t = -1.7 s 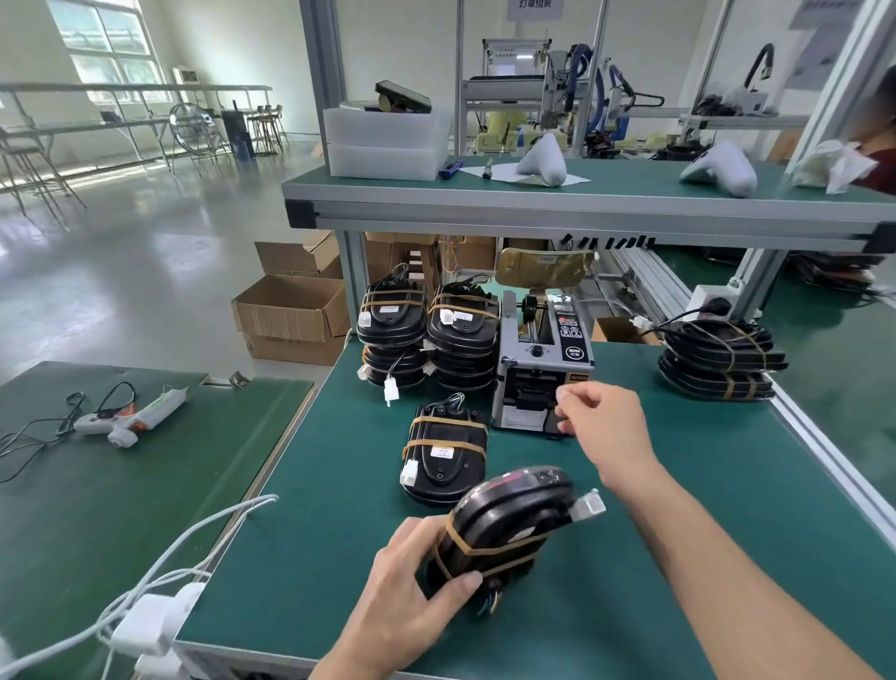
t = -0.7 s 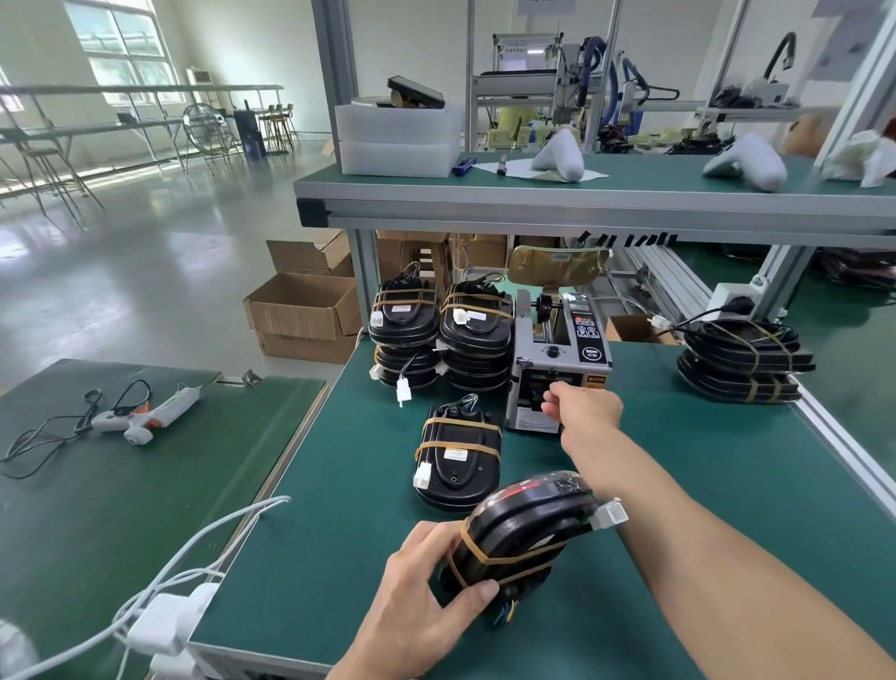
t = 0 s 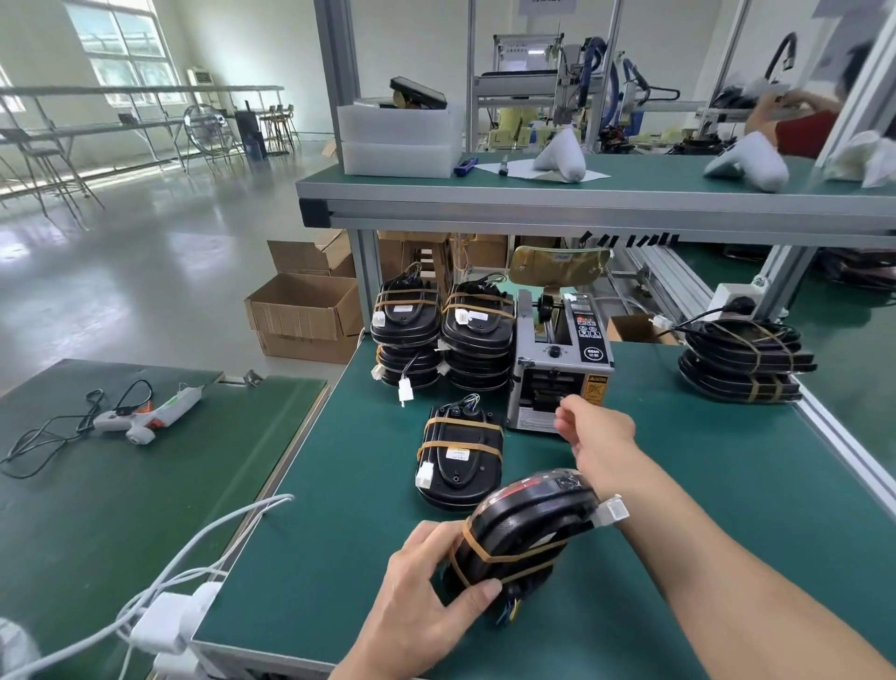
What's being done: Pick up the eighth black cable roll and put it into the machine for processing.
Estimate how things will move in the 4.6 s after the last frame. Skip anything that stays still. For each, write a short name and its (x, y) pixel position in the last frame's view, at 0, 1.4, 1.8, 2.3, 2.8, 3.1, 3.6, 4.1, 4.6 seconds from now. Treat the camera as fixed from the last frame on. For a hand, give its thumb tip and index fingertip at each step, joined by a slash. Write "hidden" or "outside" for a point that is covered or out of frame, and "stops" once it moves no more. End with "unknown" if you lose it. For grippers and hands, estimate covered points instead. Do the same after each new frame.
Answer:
small black tape piece: (559, 402) (570, 479) (570, 482) (568, 482) hidden hidden hidden hidden hidden
right hand: (563, 401)/(567, 403) (573, 483)/(570, 496) (572, 486)/(573, 497) (572, 486)/(573, 496) (571, 477)/(573, 495) (567, 478)/(574, 498) (568, 482)/(577, 503) (578, 475)/(575, 476) (559, 474)/(553, 460)

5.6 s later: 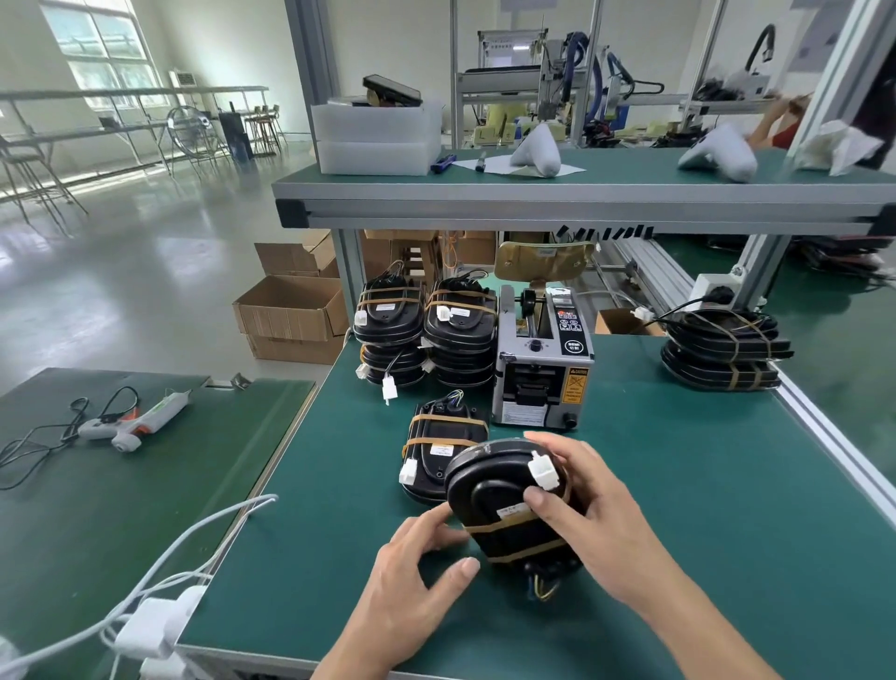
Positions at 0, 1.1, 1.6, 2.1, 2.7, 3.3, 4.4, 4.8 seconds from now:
black oval unit with rubber bands: (512, 508) (484, 512) (485, 529) (525, 533) (524, 533) (520, 528) (517, 538) (498, 543)
small black tape piece: hidden hidden hidden hidden hidden hidden (496, 469) (498, 517)
left hand: (473, 560)/(460, 505) (465, 546)/(438, 477) (463, 548)/(458, 499) (477, 562)/(465, 532) (478, 561)/(471, 524) (480, 565)/(469, 525) (490, 579)/(470, 535) (492, 585)/(469, 538)
right hand: (526, 494)/(524, 440) (467, 522)/(466, 466) (464, 538)/(454, 470) (551, 387)/(539, 395) (548, 394)/(541, 387) (535, 383)/(549, 385) (499, 465)/(506, 474) (502, 510)/(501, 519)

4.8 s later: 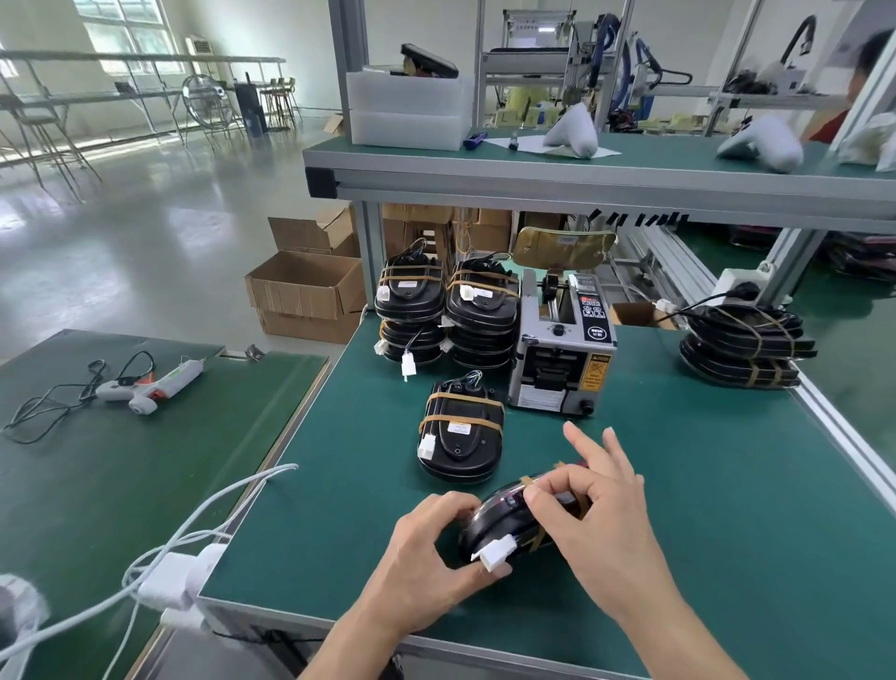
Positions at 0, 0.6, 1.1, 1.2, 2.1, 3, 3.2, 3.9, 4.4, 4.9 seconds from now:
right hand: (524, 487)/(524, 495) (520, 489)/(519, 502) (520, 491)/(526, 522) (521, 492)/(526, 523) (520, 498)/(527, 525) (520, 495)/(528, 519) (519, 495)/(527, 518) (531, 489)/(538, 506) (499, 498)/(537, 476) (529, 486)/(531, 471)

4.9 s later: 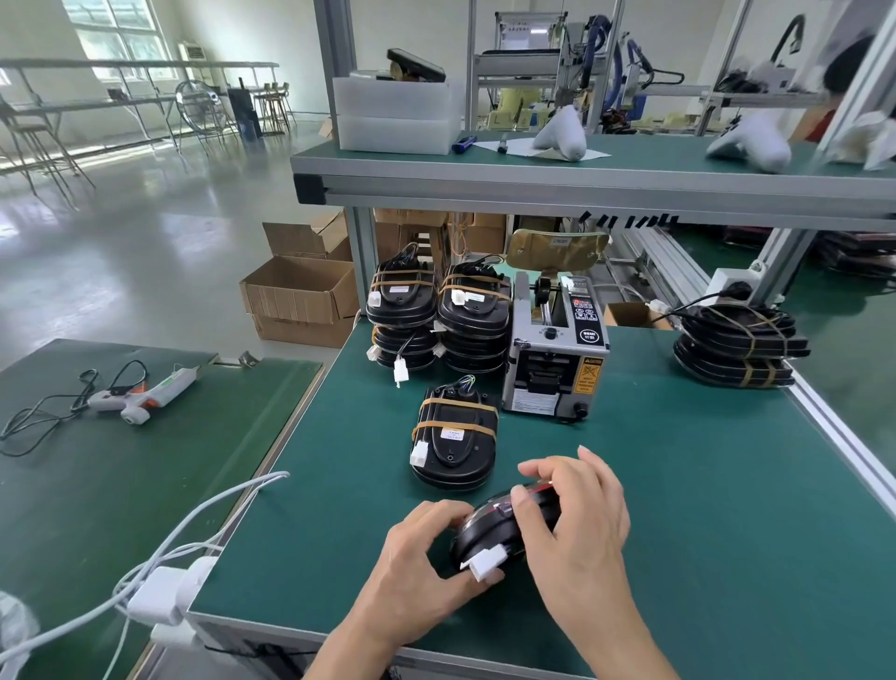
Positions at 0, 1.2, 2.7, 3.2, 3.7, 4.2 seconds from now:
black oval unit with rubber bands: (507, 523) (536, 520) stops
small black tape piece: hidden hidden (582, 433) (599, 469) (595, 474) (595, 475)
right hand: (522, 493)/(523, 478) (554, 376)/(560, 376) (588, 435)/(588, 446) (608, 469)/(606, 482) (605, 472)/(601, 479) (604, 475)/(604, 488)

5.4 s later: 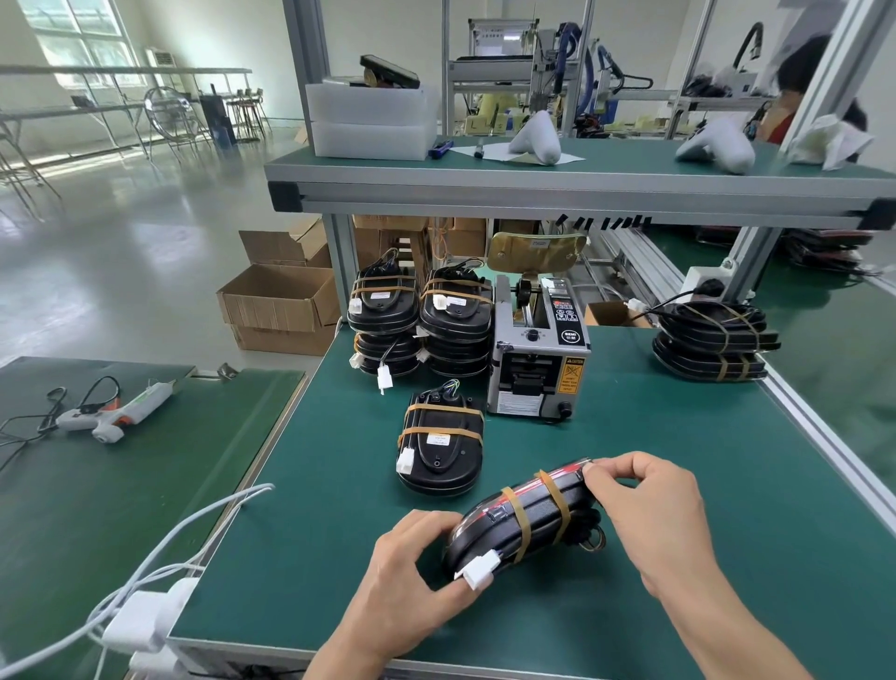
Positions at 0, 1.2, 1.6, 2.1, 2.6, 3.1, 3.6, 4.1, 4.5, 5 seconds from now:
black oval unit with rubber bands: (524, 519) (522, 518) (521, 519) (506, 499) (489, 503) (491, 498) (495, 504) stops
small black tape piece: hidden hidden hidden hidden hidden hidden hidden hidden (531, 379) (544, 439)
left hand: (484, 571)/(473, 529) (483, 572)/(472, 530) (484, 569)/(473, 528) (498, 588)/(461, 483) (472, 551)/(463, 515) (468, 553)/(458, 504) (467, 557)/(462, 503) (470, 555)/(463, 503) (471, 555)/(465, 506) (472, 558)/(469, 512)
right hand: (590, 469)/(592, 482) (573, 467)/(590, 460) (562, 464)/(552, 467) (512, 439)/(532, 442) (514, 391)/(508, 388) (545, 383)/(537, 377) (534, 376)/(535, 376) (534, 370)/(538, 376) (536, 379)/(538, 384) (548, 443)/(547, 435)

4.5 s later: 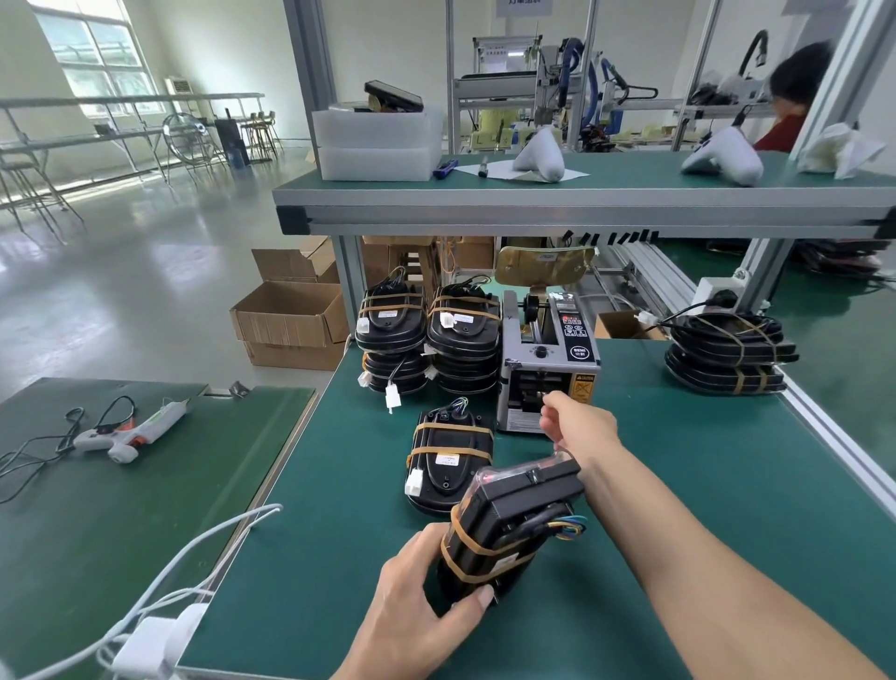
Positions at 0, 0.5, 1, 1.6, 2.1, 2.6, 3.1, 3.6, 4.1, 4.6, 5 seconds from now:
black oval unit with rubber bands: (505, 529) (508, 528) (507, 529) (506, 527) (504, 529) (502, 530) (502, 532) (499, 535) (490, 525) (435, 497) (351, 447)
small black tape piece: (540, 397) (554, 463) (543, 477) (538, 478) hidden hidden hidden hidden hidden hidden hidden
left hand: (481, 582)/(474, 530) (483, 585)/(478, 536) (483, 587)/(478, 538) (484, 586)/(478, 534) (485, 587)/(478, 537) (486, 587)/(479, 539) (484, 585)/(476, 536) (484, 588)/(476, 542) (478, 565)/(459, 535) (415, 521)/(424, 508) (329, 449)/(347, 456)
right hand: (545, 396)/(548, 401) (558, 466)/(557, 459) (550, 480)/(547, 481) (546, 482)/(542, 491) (543, 480)/(540, 493) (538, 475)/(540, 489) (543, 474)/(551, 463) (524, 477)/(550, 466) (562, 465)/(549, 450) (515, 566)/(513, 508) (509, 580)/(503, 541)

